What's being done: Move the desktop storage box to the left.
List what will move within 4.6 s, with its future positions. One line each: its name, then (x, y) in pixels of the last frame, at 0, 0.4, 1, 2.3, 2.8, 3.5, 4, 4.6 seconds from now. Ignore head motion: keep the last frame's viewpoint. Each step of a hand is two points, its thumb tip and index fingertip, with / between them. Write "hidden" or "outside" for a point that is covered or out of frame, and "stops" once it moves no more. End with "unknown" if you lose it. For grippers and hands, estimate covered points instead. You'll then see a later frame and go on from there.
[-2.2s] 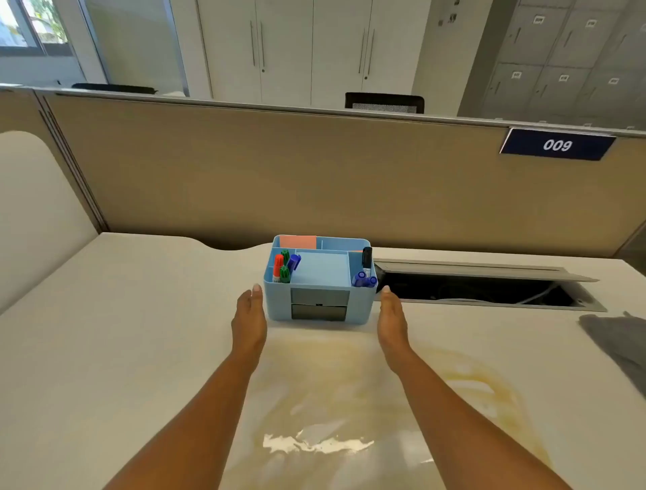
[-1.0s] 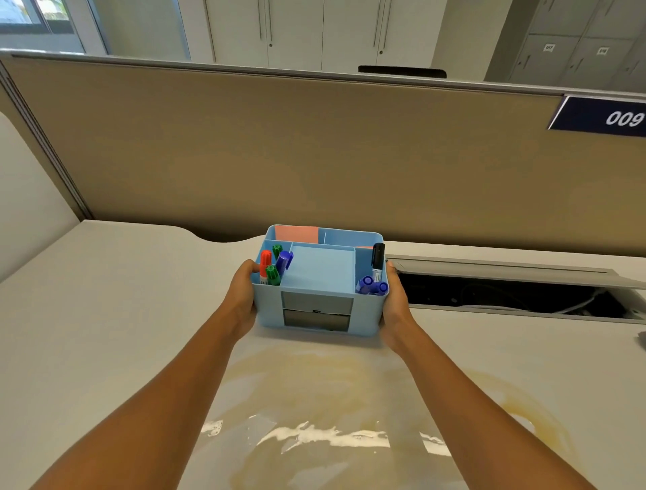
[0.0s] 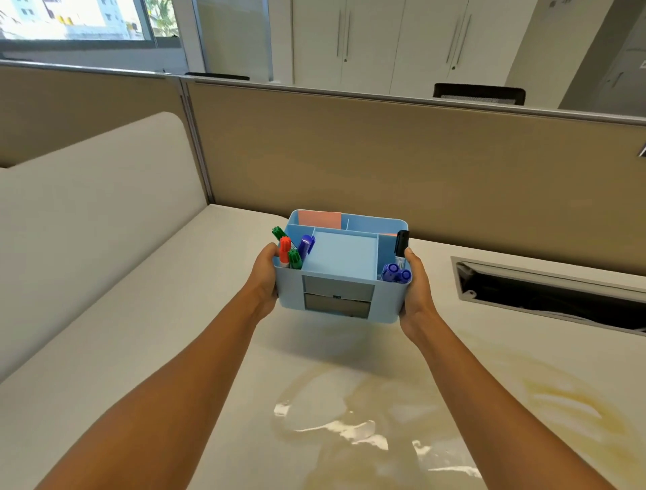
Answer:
light blue desktop storage box: (342, 266) (237, 258) (160, 265) (152, 266) (147, 265) (121, 257) (131, 258) (120, 258)
left hand: (280, 244)/(294, 248) (179, 234)/(201, 239) (108, 249)/(135, 250) (90, 244)/(120, 248) (89, 262)/(102, 267) (128, 289)/(99, 255) (139, 310)/(135, 273) (147, 305)/(129, 270)
right hand: (406, 252)/(384, 258) (299, 247)/(277, 252) (216, 257)/(206, 261) (210, 260)/(199, 263) (205, 264)/(204, 265) (187, 259)/(202, 241) (186, 262)/(199, 248) (191, 279)/(215, 255)

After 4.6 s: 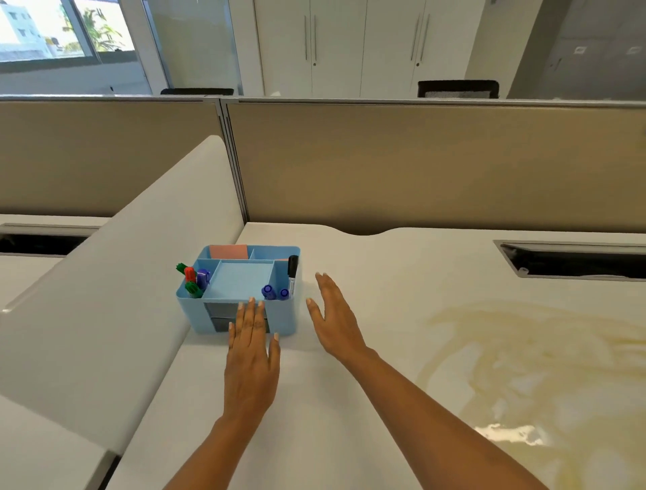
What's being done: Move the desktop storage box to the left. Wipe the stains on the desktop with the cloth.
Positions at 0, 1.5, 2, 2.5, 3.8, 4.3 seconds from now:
left hand: (275, 330)/(253, 298) outside outside outside (519, 271)/(485, 280) (513, 280)/(481, 277)
right hand: (306, 298)/(317, 271) outside outside outside (640, 341)/(638, 308) (607, 327)/(591, 304)

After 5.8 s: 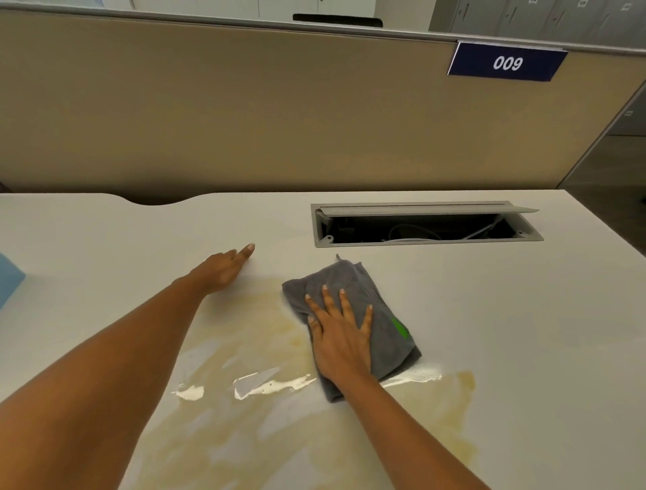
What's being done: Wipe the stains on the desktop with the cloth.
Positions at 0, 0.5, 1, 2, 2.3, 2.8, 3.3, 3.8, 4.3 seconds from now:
gray cleaning cloth: (350, 325) (408, 311) (272, 305) (285, 297) (215, 313) (203, 336) (146, 379) (150, 443) (111, 482)
left hand: (251, 247)/(241, 255) (199, 261)/(199, 257) (190, 261)/(189, 261) (137, 312)/(147, 289) (119, 312)/(130, 289) (74, 352)/(80, 318) (42, 388)/(46, 349) (30, 393)/(37, 354) (32, 406)/(34, 366)
right hand: (310, 314)/(306, 290) (369, 288)/(377, 268) (232, 297)/(228, 277) (244, 286)/(243, 268) (171, 315)/(163, 299) (169, 329)/(164, 303) (71, 396)/(94, 343) (104, 443)/(98, 402) outside/(37, 442)

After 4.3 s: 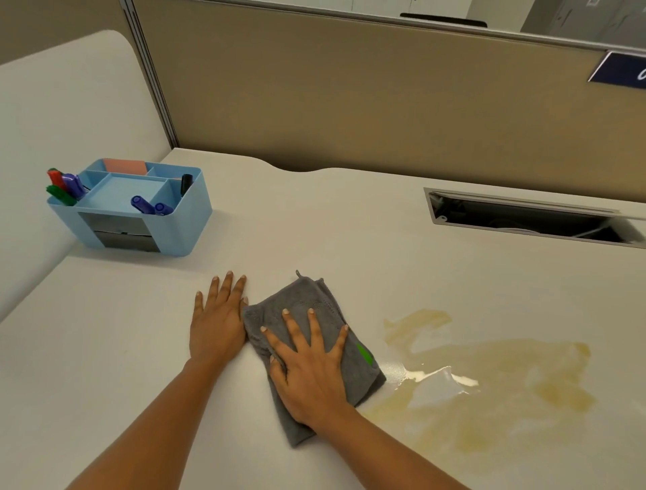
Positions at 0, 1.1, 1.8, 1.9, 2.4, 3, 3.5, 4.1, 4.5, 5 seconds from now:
gray cleaning cloth: (313, 356) (353, 349) (344, 380) (345, 396) (433, 412) (408, 442) (391, 366) (501, 351) (463, 429) (537, 432)
left hand: (245, 299)/(240, 273) (257, 317)/(250, 290) (263, 376)/(242, 344) (266, 381)/(244, 348) (278, 407)/(251, 372) (286, 406)/(255, 372) (306, 390)/(270, 358) (311, 389)/(272, 357) stops
right hand: (272, 352)/(263, 319) (318, 342)/(310, 313) (300, 393)/(296, 350) (302, 411)/(296, 365) (395, 417)/(384, 371) (366, 445)/(352, 399) (359, 365)/(346, 334) (469, 341)/(459, 313) (422, 428)/(409, 385) (497, 422)/(484, 381)

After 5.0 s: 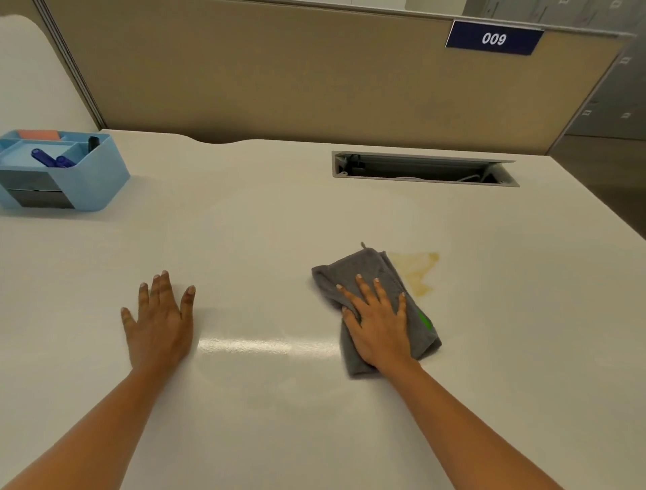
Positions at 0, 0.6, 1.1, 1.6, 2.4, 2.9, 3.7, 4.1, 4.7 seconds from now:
gray cleaning cloth: (376, 310) (411, 290) (422, 289) (420, 276) (375, 263) (371, 268) (455, 281) (376, 255) (320, 276)
left hand: (188, 290)/(163, 273) (194, 290)/(172, 270) (276, 284)/(258, 257) (435, 412)/(427, 385) (430, 389)/(427, 375) (429, 387)/(431, 358) (427, 374)/(422, 342) (329, 291)/(325, 266) (278, 297)/(291, 269)
right hand: (345, 306)/(340, 279) (379, 270)/(396, 253) (394, 270)/(417, 252) (398, 259)/(416, 241) (348, 256)/(356, 232) (358, 272)/(350, 251) (425, 268)/(446, 253) (341, 243)/(341, 235) (297, 299)/(287, 289)

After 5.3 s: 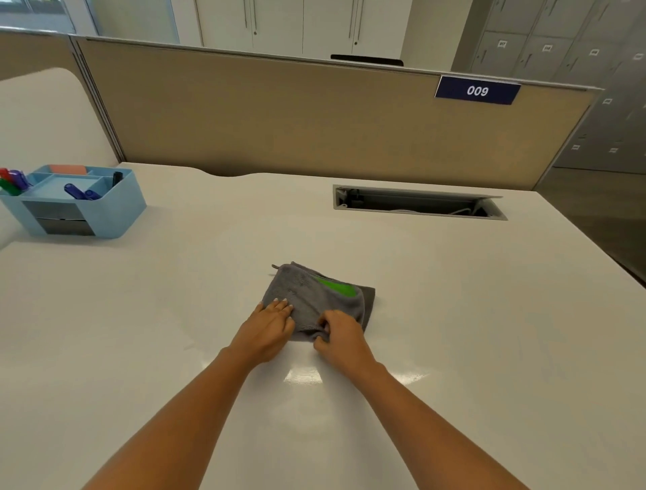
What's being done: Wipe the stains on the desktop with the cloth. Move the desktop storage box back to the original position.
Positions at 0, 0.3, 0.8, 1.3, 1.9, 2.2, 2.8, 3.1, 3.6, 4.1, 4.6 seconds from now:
light blue desktop storage box: (74, 201) (74, 201) (74, 201) (74, 201) (74, 201) (74, 201) (72, 197) (75, 197) (75, 198) (89, 189) (183, 163)
gray cleaning cloth: (318, 301) (305, 314) (294, 321) (292, 322) (335, 309) stops
left hand: (287, 315)/(289, 300) (284, 305)/(282, 290) (280, 296)/(281, 279) (291, 301)/(283, 278) (150, 234)/(137, 220) (59, 215)/(44, 209) outside/(7, 200) (4, 193)/(18, 205) (2, 195)/(15, 199) (15, 181)/(29, 188) (126, 156)/(136, 163)
right hand: (318, 333)/(319, 324) (287, 333)/(290, 330) (283, 295)/(287, 293) (294, 310)/(296, 288) (171, 231)/(183, 227) (109, 212)/(130, 208) (122, 194)/(125, 204) (120, 187)/(123, 201) (121, 186)/(127, 195) (139, 182)/(137, 191) (230, 158)/(216, 165)

